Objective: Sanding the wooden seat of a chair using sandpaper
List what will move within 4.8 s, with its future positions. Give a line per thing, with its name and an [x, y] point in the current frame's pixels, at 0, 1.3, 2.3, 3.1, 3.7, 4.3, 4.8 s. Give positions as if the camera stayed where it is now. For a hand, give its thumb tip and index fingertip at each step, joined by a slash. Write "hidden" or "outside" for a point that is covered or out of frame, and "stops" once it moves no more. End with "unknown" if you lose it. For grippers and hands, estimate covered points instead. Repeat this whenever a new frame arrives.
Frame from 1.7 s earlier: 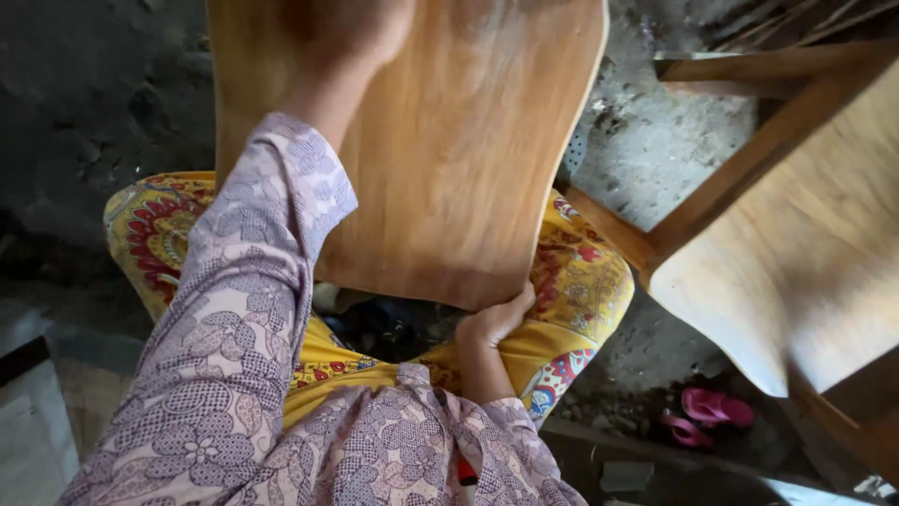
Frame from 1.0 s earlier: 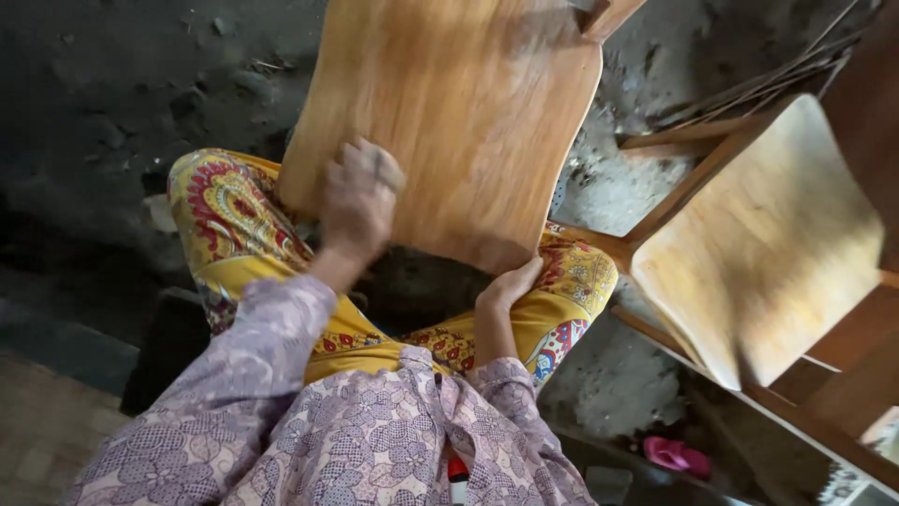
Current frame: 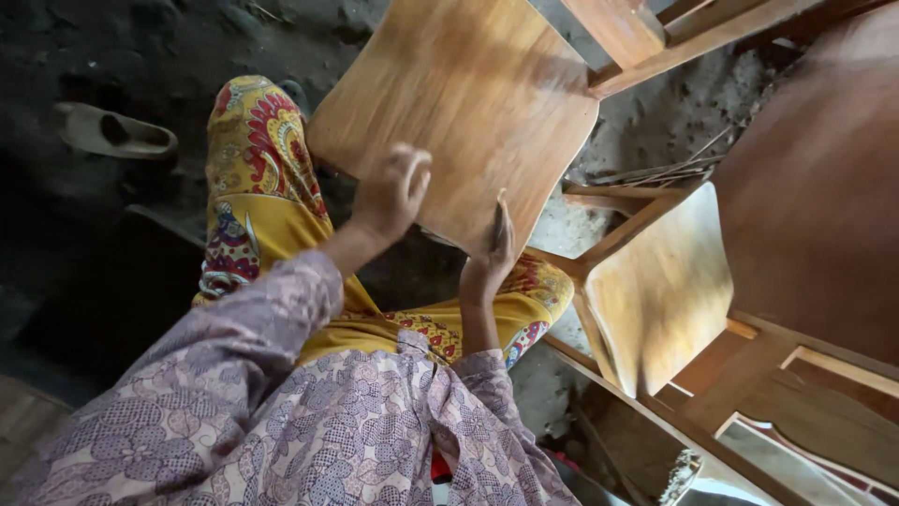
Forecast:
small grey folded sandpaper: [500, 222] [477, 226] [555, 138] [539, 68] [482, 163] hidden hidden
left hand: [427, 174]/[428, 159] [373, 93]/[348, 58] [369, 90]/[347, 63] [367, 81]/[352, 80] [364, 81]/[350, 82] [364, 82]/[350, 81] [368, 71]/[358, 88]
right hand: [488, 221]/[499, 199] [464, 228]/[485, 212] [546, 128]/[585, 122] [517, 66]/[558, 45] [467, 163]/[503, 135] [455, 169]/[489, 148] [505, 87]/[540, 67]

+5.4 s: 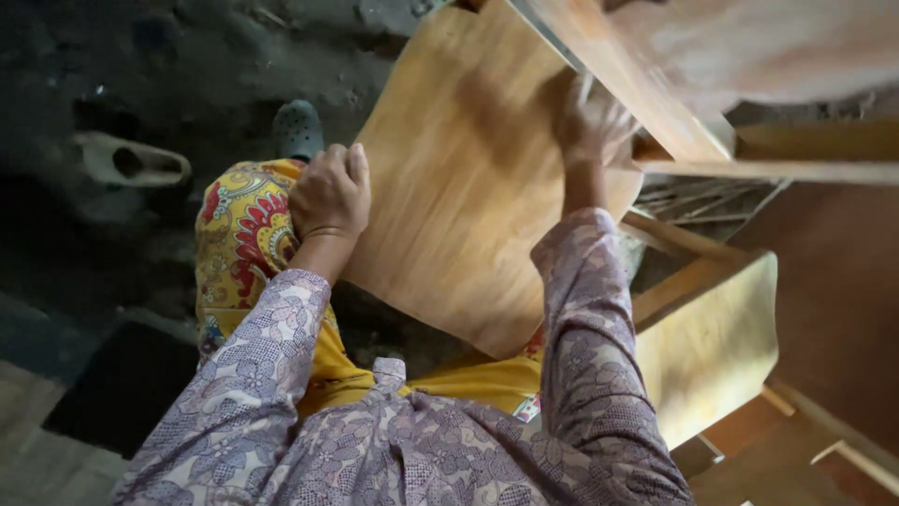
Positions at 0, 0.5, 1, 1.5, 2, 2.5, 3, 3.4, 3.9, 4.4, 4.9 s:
small grey folded sandpaper: hidden hidden hidden hidden hidden hidden hidden hidden hidden [463, 247] [527, 134]
right hand: [578, 79]/[594, 79] [438, 271]/[479, 241] [529, 91]/[573, 75] [561, 46]/[580, 62] [442, 275]/[481, 247] [517, 158]/[562, 130] [593, 72]/[617, 82] [504, 187]/[545, 165] [444, 250]/[480, 226] [473, 182]/[510, 155] [546, 70]/[575, 51]

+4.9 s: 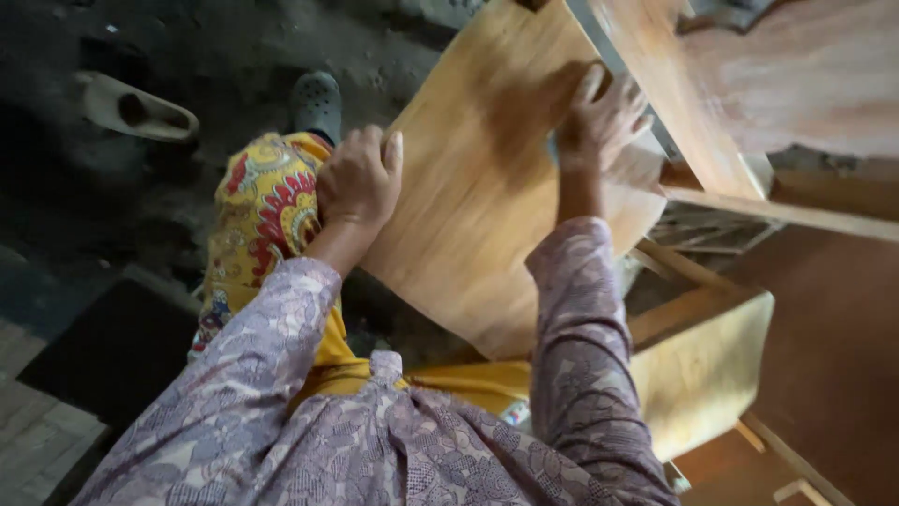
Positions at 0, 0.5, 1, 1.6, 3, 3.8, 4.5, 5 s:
small grey folded sandpaper: [562, 141] hidden hidden hidden [456, 296] [545, 176] [515, 236] [493, 280]
left hand: [397, 136]/[378, 149] [396, 139]/[377, 154] [400, 138]/[379, 150] [400, 136]/[380, 151] [399, 139]/[379, 150] [403, 142]/[379, 151] [397, 151]/[374, 139] [425, 307]/[437, 279]
right hand: [593, 80]/[623, 65] [602, 68]/[621, 40] [478, 233]/[515, 209] [557, 192]/[590, 173] [443, 280]/[483, 254] [573, 110]/[616, 96] [575, 122]/[615, 103] [475, 270]/[512, 244]

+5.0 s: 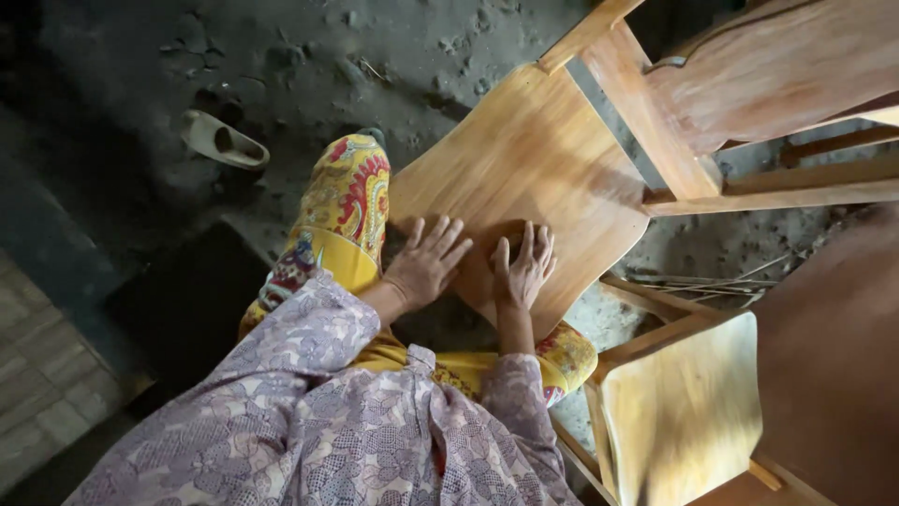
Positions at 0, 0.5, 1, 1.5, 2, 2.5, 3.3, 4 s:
small grey folded sandpaper: [514, 250] [504, 302] [494, 305] [469, 306] [468, 285] [485, 282] [502, 297] [536, 281]
left hand: [458, 266]/[471, 237] [449, 291]/[468, 266] [452, 334]/[486, 321] [454, 313]/[475, 293] [450, 290]/[476, 274] [475, 294]/[491, 271] [490, 312]/[510, 296] [528, 293]/[542, 279]
right hand: [501, 239]/[530, 222] [486, 299]/[520, 286] [485, 304]/[504, 296] [477, 296]/[492, 289] [503, 314]/[505, 307] [543, 319]/[560, 315] stops

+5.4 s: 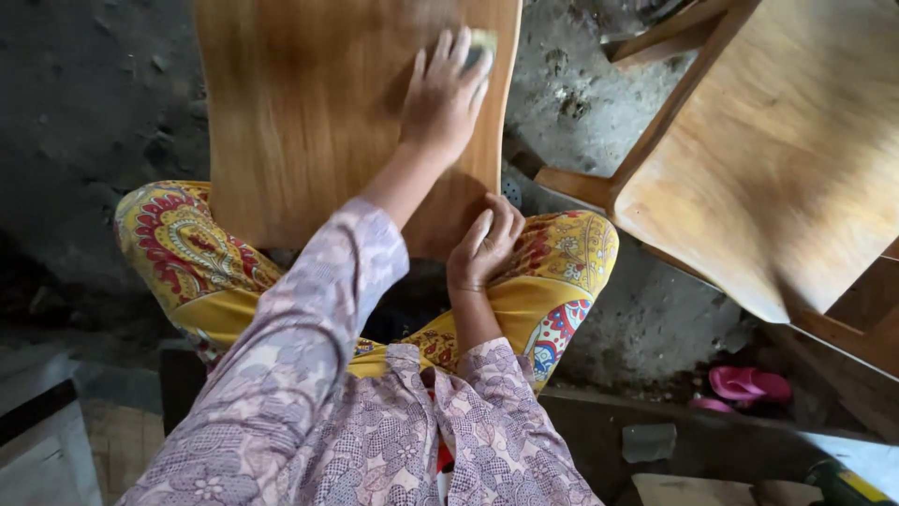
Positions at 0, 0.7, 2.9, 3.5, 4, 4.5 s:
small grey folded sandpaper: [478, 51] [408, 21] [363, 33] [407, 84] [425, 120] [443, 155]
left hand: [477, 84]/[484, 55] [414, 43]/[418, 16] [361, 43]/[358, 33] [404, 116]/[409, 85] unknown
right hand: [490, 213]/[488, 198] [491, 210]/[487, 195] [502, 206]/[500, 195] [502, 203]/[500, 195] [505, 205]/[502, 194] [510, 205]/[506, 196]

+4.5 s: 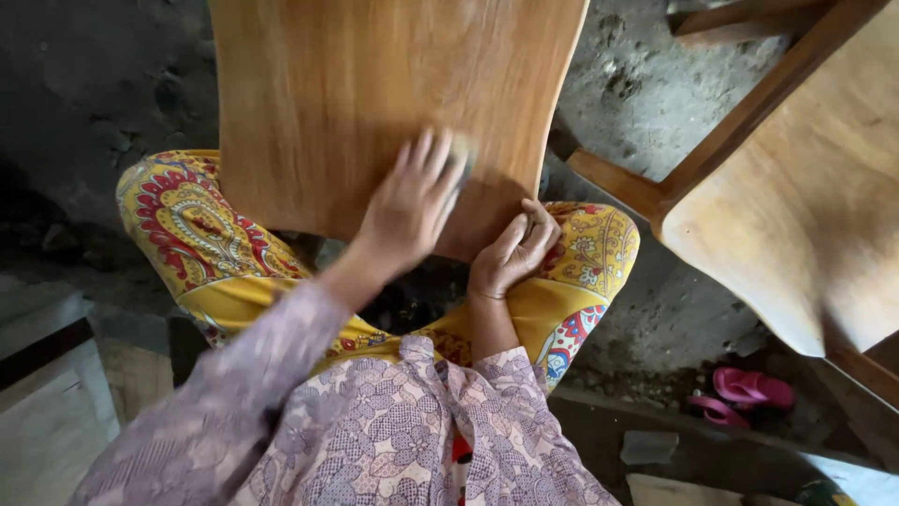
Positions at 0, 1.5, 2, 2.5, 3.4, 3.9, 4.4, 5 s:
small grey folded sandpaper: [459, 157] hidden [407, 234] [393, 235] [368, 237] [378, 248] [392, 240] [415, 219]
left hand: [455, 186]/[463, 154] [478, 41]/[493, 2] [401, 265]/[409, 228] [403, 10]/[391, 21] [364, 240]/[382, 219] [378, 229]/[389, 222] [338, 228]/[353, 215] [232, 171]/[223, 162]
right hand: [527, 218]/[525, 206] [525, 219]/[522, 208] [527, 222]/[522, 208] [523, 222]/[521, 212] [445, 242]/[458, 217] [374, 238]/[379, 210] [385, 231]/[392, 208] [397, 246]/[394, 212]

